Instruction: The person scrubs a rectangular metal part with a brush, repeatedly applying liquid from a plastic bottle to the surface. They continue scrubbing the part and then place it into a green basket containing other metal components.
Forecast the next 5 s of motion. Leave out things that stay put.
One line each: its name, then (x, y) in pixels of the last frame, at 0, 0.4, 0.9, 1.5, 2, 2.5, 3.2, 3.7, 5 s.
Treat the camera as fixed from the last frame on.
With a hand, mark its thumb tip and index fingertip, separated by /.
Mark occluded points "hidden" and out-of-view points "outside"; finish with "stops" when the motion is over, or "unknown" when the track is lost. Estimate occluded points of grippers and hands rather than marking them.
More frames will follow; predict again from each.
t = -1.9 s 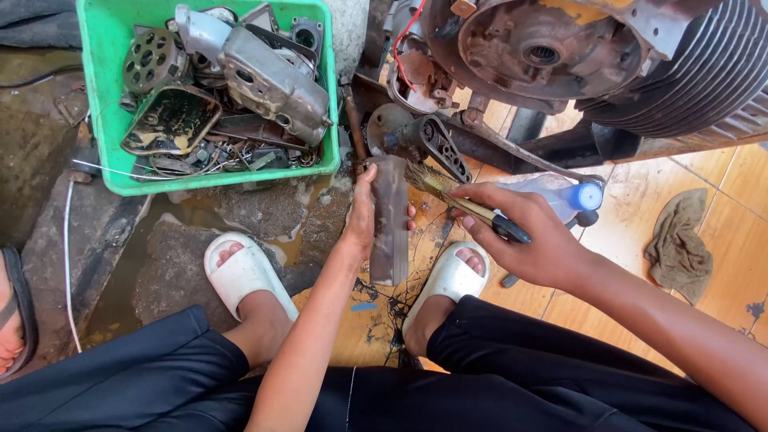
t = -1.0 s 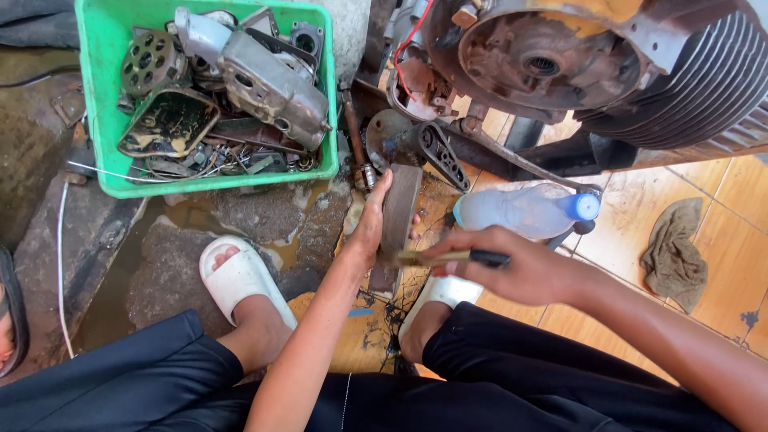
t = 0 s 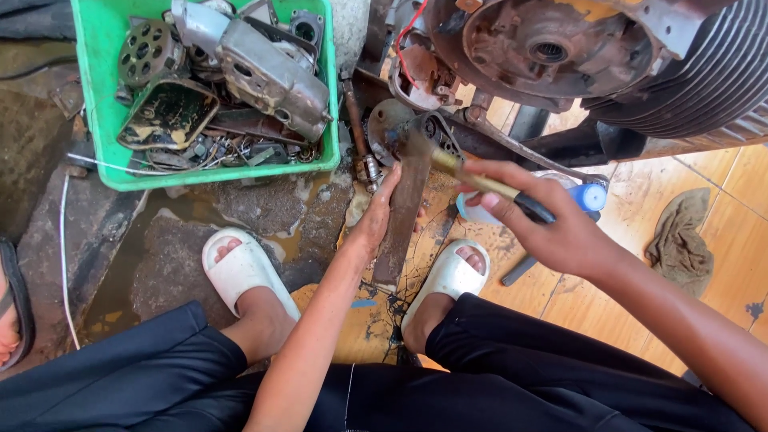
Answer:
paintbrush with black-tipped handle: (480, 181) (460, 226) (468, 191) (485, 179) (496, 198) (458, 242) (461, 212) (459, 266) (481, 193)
left hand: (400, 158)/(424, 188) (394, 159)/(419, 174) (382, 157)/(418, 190) (381, 151)/(427, 185) (379, 156)/(432, 192) (378, 158)/(425, 184) (362, 160)/(391, 171) (391, 156)/(424, 187) (377, 148)/(423, 181)
right hand: (478, 198)/(453, 167) (461, 238)/(429, 220) (468, 199)/(444, 179) (486, 197)/(461, 162) (471, 205)/(455, 195) (452, 230)/(432, 247) (450, 223)/(431, 198) (441, 264)/(423, 276) (484, 204)/(455, 194)

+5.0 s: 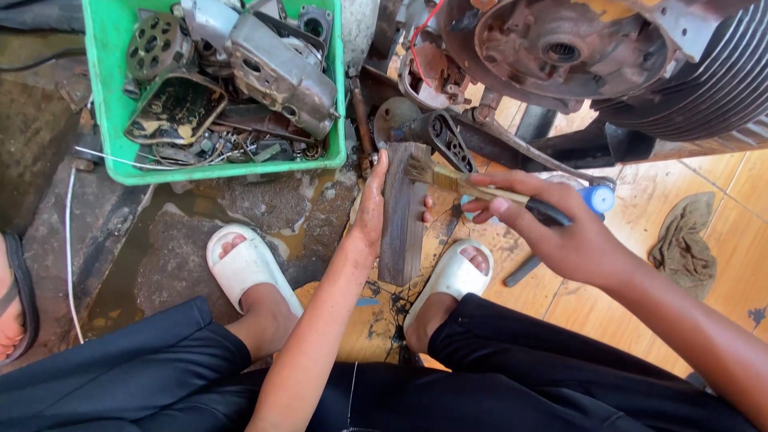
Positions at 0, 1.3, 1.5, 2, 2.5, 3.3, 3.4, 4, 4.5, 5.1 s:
rectangular metal channel: (403, 215) (408, 220) (409, 222) (404, 221) (404, 218) (413, 227) stops
paintbrush with black-tipped handle: (490, 192) (478, 236) (485, 217) (459, 260) (476, 204) (478, 219) (486, 187) (481, 214) (469, 267) (470, 250)
left hand: (384, 145)/(429, 179) (403, 156)/(438, 185) (402, 159)/(434, 182) (393, 158)/(429, 188) (394, 153)/(428, 180) (414, 165)/(431, 171) (409, 165)/(433, 179) (403, 163)/(435, 186) (393, 161)/(427, 187) (401, 162)/(431, 188)
right hand: (492, 203)/(463, 192) (469, 252)/(446, 245) (479, 221)/(452, 214) (450, 269)/(433, 273) (474, 219)/(446, 196) (469, 218)/(446, 209) (487, 204)/(464, 178) (475, 224)/(449, 209) (466, 262)/(454, 260) (465, 253)/(444, 254)

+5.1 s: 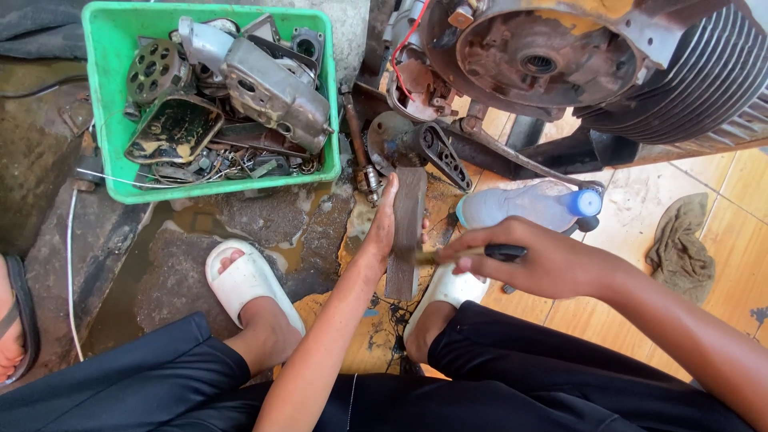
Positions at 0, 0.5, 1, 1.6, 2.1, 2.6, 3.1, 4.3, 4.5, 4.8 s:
paintbrush with black-tipped handle: (461, 254) (467, 221) (469, 214) (467, 222) (444, 235) (424, 253) (417, 234) (431, 228) (424, 262) (420, 266)
left hand: (393, 172)/(425, 196) (375, 179)/(400, 190) (384, 188)/(410, 185) (369, 172)/(372, 183) (380, 172)/(386, 189) (388, 183)/(403, 202) (385, 196)/(409, 209) (383, 170)/(372, 179) (406, 173)/(405, 194) (399, 178)/(396, 198)
right hand: (456, 258)/(436, 260) (466, 234)/(442, 219) (462, 220)/(437, 203) (461, 224)/(439, 213) (451, 253)/(448, 245) (430, 271)/(440, 273) (439, 269)/(422, 249) (430, 240)/(426, 235) (423, 274)/(423, 271) (420, 270)/(411, 277)

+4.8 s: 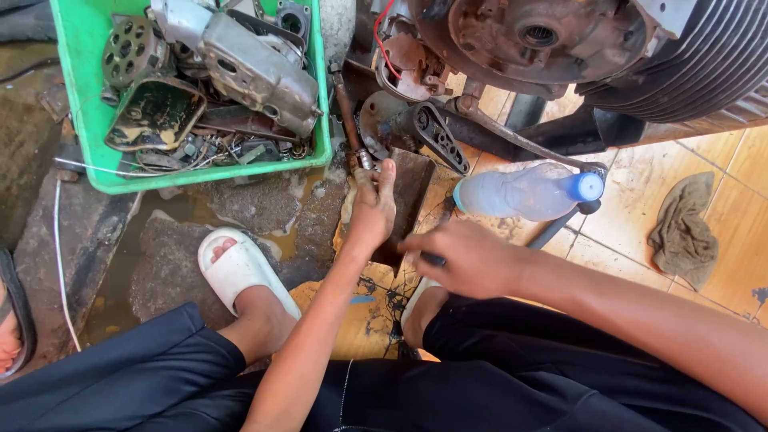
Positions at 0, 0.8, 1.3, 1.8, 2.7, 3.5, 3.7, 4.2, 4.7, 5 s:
rectangular metal channel: (406, 208) (391, 200) (397, 212) (397, 228) (389, 219) (350, 188) (348, 191) (328, 212) (265, 184) (271, 178)
paintbrush with black-tipped handle: (414, 252) (415, 200) (411, 255) (437, 197) (435, 174) (369, 108) (367, 113) (352, 150) (245, 91) (249, 86)
plastic bottle with blue cap: (528, 192) (528, 192) (528, 192) (528, 192) (528, 192) (528, 192) (518, 189) (619, 218) hidden (421, 147)
left hand: (391, 160)/(390, 182) (353, 157)/(361, 172) (380, 151)/(376, 160) (417, 174)/(421, 190) (384, 164)/(394, 206) (301, 123)/(323, 148) (285, 140)/(315, 138) (280, 161)/(299, 155) (170, 144)/(210, 141) (179, 126)/(210, 141)
right hand: (413, 256)/(405, 264) (413, 215)/(420, 216) (408, 262)/(415, 263) (435, 191)/(440, 190) (469, 149)/(460, 162) (515, 212)/(593, 182) (485, 188)/(566, 170) (581, 231)/(651, 179) (487, 199)/(499, 65) (444, 229)/(454, 127)

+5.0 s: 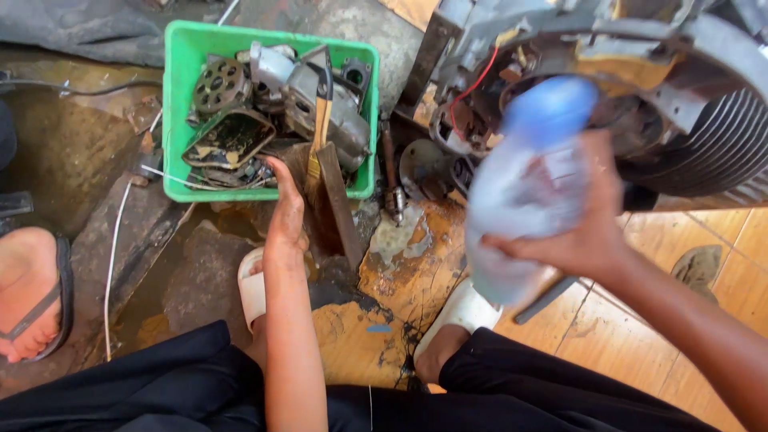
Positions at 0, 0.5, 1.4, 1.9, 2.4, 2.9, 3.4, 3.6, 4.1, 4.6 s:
rectangular metal channel: (324, 204) (347, 200) (368, 207) stops
paintbrush with black-tipped handle: (320, 126) (336, 130) (332, 155) (326, 161) (314, 162) stops
plastic bottle with blue cap: (528, 198) (496, 264) (496, 286) (496, 293) (507, 298) (492, 281) (496, 281) stops
left hand: (266, 153)/(275, 166) (287, 151)/(300, 156) (305, 191)/(318, 198) (316, 205)/(318, 203) (313, 208)/(315, 207) (310, 210)/(320, 209) (311, 209)/(321, 209) (308, 208)/(320, 209) (308, 216)/(311, 210) (307, 218)/(315, 209)
right hand: (478, 265)/(495, 180) (477, 296)/(480, 213) (457, 288)/(457, 230) (450, 286)/(464, 229) (456, 289)/(468, 233) (457, 280)/(470, 229) (462, 279)/(474, 231) (464, 281)/(477, 233) (474, 280)/(477, 236) (479, 279)/(480, 238)

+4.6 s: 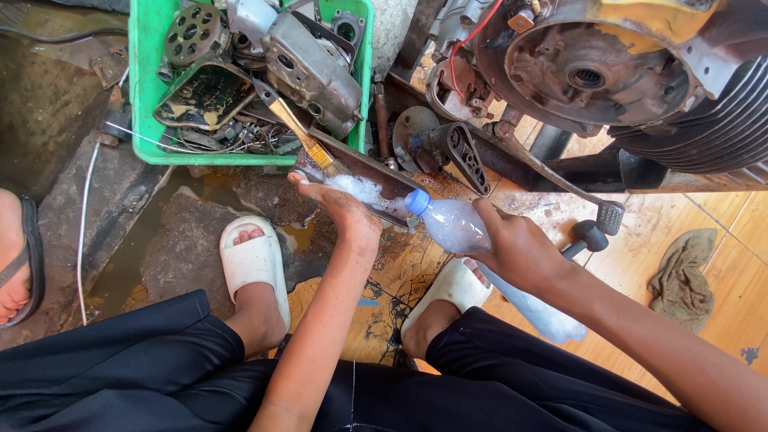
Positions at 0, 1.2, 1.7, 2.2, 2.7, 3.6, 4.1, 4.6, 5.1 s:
rectangular metal channel: (358, 181) (366, 177) (398, 204) (393, 250) (398, 239) (395, 220) (392, 211) (385, 208) (387, 206)
paintbrush with black-tipped handle: (295, 128) (317, 110) (412, 110) (427, 162) (411, 192) (435, 220) (423, 231) (432, 219) (434, 239)
plastic bottle with blue cap: (492, 262) (549, 214) (567, 218) stops
left hand: (289, 187)/(300, 179) (303, 141)/(314, 141) (377, 132)/(406, 141) (393, 178)/(412, 183) (366, 184)/(402, 198) (374, 163)/(413, 155) (372, 160)/(383, 164) (377, 142)/(389, 143) (373, 147)/(391, 133)
right hand: (471, 257)/(475, 214) (538, 243)/(605, 219) (506, 236)/(524, 193) (438, 132)/(411, 168) (402, 199)/(408, 198) (427, 231)/(425, 239) (412, 244)/(418, 249) (430, 230)/(433, 238) (417, 248)/(421, 249)

